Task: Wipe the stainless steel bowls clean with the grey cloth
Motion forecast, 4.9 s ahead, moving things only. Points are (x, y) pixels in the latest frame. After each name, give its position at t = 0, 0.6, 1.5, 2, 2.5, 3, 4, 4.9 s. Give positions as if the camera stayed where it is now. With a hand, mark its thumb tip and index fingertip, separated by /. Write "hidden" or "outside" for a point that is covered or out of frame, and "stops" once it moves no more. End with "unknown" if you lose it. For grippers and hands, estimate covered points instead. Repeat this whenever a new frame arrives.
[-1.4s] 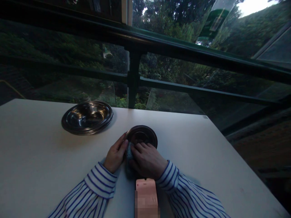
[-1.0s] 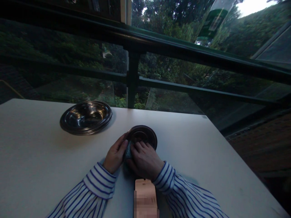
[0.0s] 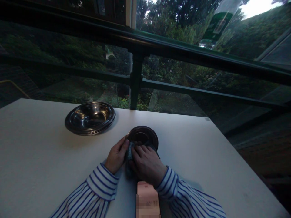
left hand: (130, 140)/(132, 134) (132, 142)/(134, 134) (129, 138)/(133, 143) (129, 138)/(133, 146) (128, 137)/(132, 146) (127, 137)/(130, 148) (128, 137)/(133, 145) (129, 139)/(134, 138)
right hand: (132, 163)/(133, 154) (132, 162)/(129, 150) (135, 168)/(136, 158) (133, 169)/(135, 158) (131, 168)/(133, 155) (130, 165)/(130, 153) (136, 168)/(137, 159) (128, 165)/(129, 153)

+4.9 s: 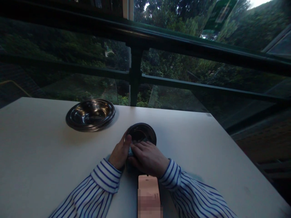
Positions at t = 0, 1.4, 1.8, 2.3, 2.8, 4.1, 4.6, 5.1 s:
left hand: (129, 135)/(134, 134) (125, 133)/(134, 141) (125, 133)/(133, 138) (125, 133)/(133, 138) (126, 133)/(134, 138) (124, 134)/(130, 131) (123, 133)/(131, 137) (124, 134)/(131, 139)
right hand: (129, 160)/(129, 149) (131, 160)/(130, 149) (132, 162)/(131, 150) (130, 161)/(130, 149) (131, 162)/(132, 151) (131, 161)/(128, 149) (135, 163)/(132, 153) (134, 158)/(132, 152)

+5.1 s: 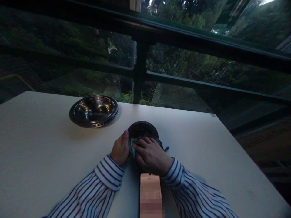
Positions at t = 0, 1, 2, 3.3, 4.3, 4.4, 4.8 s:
grey-blue cloth: (135, 147) (137, 148) (136, 147) (141, 150) (143, 151) (136, 148) (135, 145)
right hand: (137, 156)/(134, 149) (138, 160)/(136, 152) (136, 145)/(136, 137) (142, 155)/(141, 154) (140, 161)/(141, 154) (135, 159)/(136, 150) (134, 154)/(133, 144)

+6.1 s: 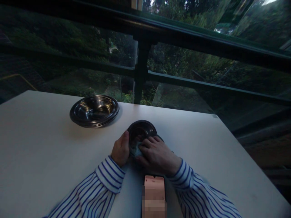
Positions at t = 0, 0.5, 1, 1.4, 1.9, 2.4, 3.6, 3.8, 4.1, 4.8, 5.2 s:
grey-blue cloth: (140, 148) (142, 149) (141, 148) (142, 146) (138, 146) (135, 147) (138, 147) (133, 147) (143, 148) (134, 149) (133, 150)
right hand: (136, 159)/(139, 151) (137, 161)/(142, 154) (138, 161)/(135, 150) (140, 161)/(135, 151) (137, 162)/(133, 150) (133, 164)/(132, 147) (139, 159)/(136, 149) (132, 160)/(129, 145) (139, 161)/(140, 151) (133, 159)/(133, 148) (133, 159)/(133, 149)

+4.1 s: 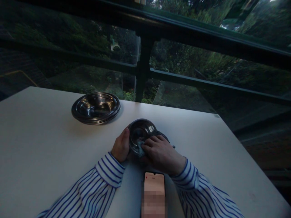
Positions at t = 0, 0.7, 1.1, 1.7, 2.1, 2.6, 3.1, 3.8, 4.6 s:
grey-blue cloth: (144, 146) (135, 146) (134, 147) (145, 148) (143, 147) (143, 148) (142, 148) (136, 146) (135, 147)
left hand: (127, 129)/(135, 127) (128, 129)/(135, 126) (128, 130)/(135, 126) (128, 129)/(136, 127) (128, 128)/(135, 129) (129, 129)/(136, 130) (128, 128)/(135, 130) (126, 128)/(133, 130) (127, 128)/(133, 132)
right hand: (140, 159)/(140, 149) (134, 157)/(133, 145) (134, 156)/(134, 147) (138, 160)/(141, 152) (137, 160)/(139, 150) (137, 160)/(138, 150) (137, 160)/(139, 150) (134, 158)/(132, 147) (134, 157)/(135, 149)

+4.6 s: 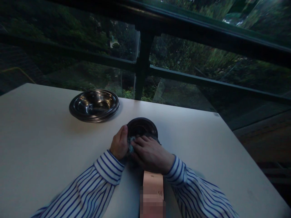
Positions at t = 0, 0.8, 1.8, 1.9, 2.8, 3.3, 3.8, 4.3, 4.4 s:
grey-blue cloth: (134, 145) (136, 144) (136, 145) (137, 144) (134, 147) (151, 137) (143, 146) (134, 146) (143, 146)
right hand: (133, 155)/(134, 147) (135, 156)/(135, 148) (137, 161)/(131, 147) (137, 157)/(130, 145) (136, 163)/(131, 149) (147, 148)/(145, 146) (143, 157)/(137, 151) (135, 157)/(133, 149) (140, 157)/(140, 152)

